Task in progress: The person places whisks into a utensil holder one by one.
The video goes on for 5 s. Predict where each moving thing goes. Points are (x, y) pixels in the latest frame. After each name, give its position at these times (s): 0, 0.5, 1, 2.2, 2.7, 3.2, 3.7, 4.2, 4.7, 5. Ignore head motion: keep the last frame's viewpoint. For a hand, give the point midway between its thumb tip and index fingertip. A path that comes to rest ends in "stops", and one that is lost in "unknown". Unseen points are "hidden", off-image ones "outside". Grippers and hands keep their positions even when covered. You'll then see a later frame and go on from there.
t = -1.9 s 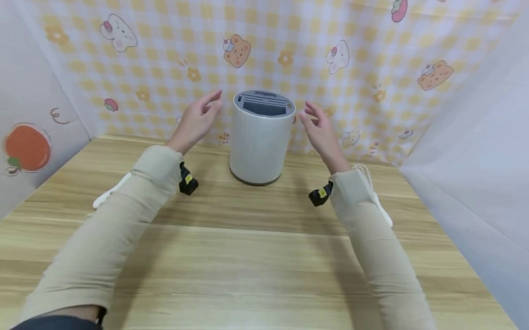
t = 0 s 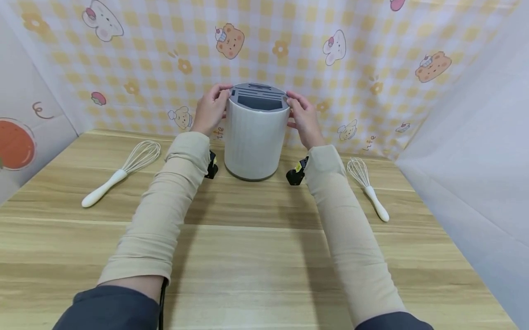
white cylindrical utensil holder: (255, 132) (257, 133) (258, 136) (260, 145) (261, 150) (262, 153) (263, 158) (264, 163) (264, 168) (264, 168)
left hand: (226, 84) (226, 86) (226, 88) (227, 96) (227, 101) (227, 105) (227, 110) (226, 115) (225, 119) (226, 119)
right hand: (285, 94) (286, 96) (287, 99) (293, 108) (296, 112) (297, 115) (299, 120) (303, 127) stops

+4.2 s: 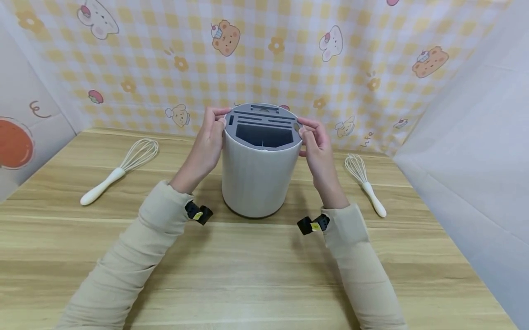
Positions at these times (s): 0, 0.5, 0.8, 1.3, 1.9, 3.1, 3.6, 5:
larger white whisk: (121, 171) (121, 171) (121, 171) (121, 171) (121, 171) (121, 171) (122, 168) (142, 115)
left hand: (222, 112) (221, 117) (221, 117) (222, 115) (195, 103) (122, 158) (125, 164) (139, 101)

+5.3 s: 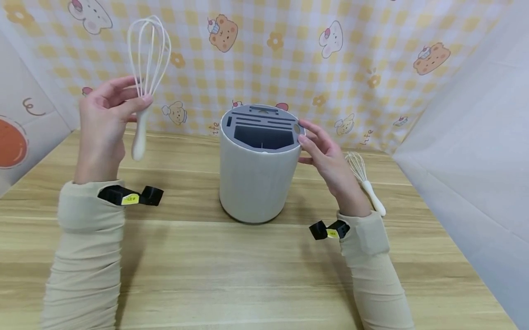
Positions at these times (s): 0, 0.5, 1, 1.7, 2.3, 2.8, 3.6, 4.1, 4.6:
larger white whisk: (145, 99) (159, 82) (194, 79) (209, 78) (229, 91) (235, 102) (242, 127) (244, 134) (247, 128)
left hand: (140, 85) (154, 67) (183, 62) (191, 61) (217, 75) (229, 89) (232, 86) (239, 88) (242, 102)

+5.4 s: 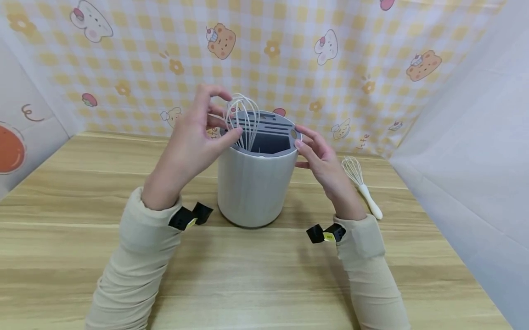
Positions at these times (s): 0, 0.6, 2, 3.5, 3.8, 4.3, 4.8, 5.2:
left hand: (231, 113) (227, 118) (222, 124) stops
right hand: (293, 133) (293, 133) (304, 130) (368, 171) (367, 182) (363, 186) (363, 188) (365, 181)

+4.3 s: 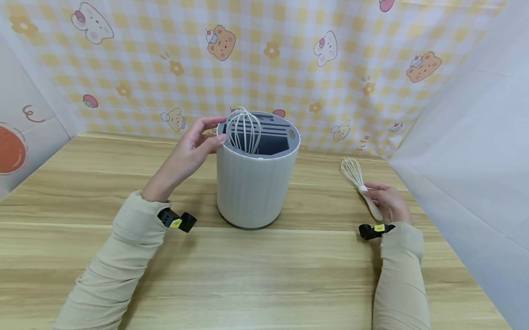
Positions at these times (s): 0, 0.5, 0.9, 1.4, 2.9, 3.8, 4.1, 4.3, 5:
smaller white whisk: (362, 188) (363, 188) (365, 180) (372, 157) (370, 111) (346, 123) (333, 130) (323, 134) (311, 136)
right hand: (363, 188) (363, 189) (365, 182) (371, 159) (365, 116) (346, 119) (335, 121) (331, 121) (347, 119)

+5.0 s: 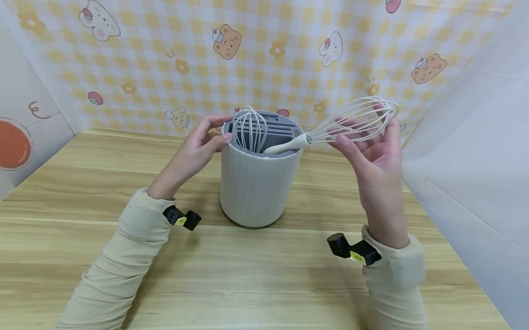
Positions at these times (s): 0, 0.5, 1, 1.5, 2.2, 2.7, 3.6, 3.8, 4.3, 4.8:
smaller white whisk: (318, 136) (314, 133) (311, 133) (309, 131) (290, 139) (280, 136) stops
right hand: (354, 120) (357, 117) (355, 115) (348, 113) (304, 122) (287, 132) (318, 136) (307, 146) (291, 163) (286, 175)

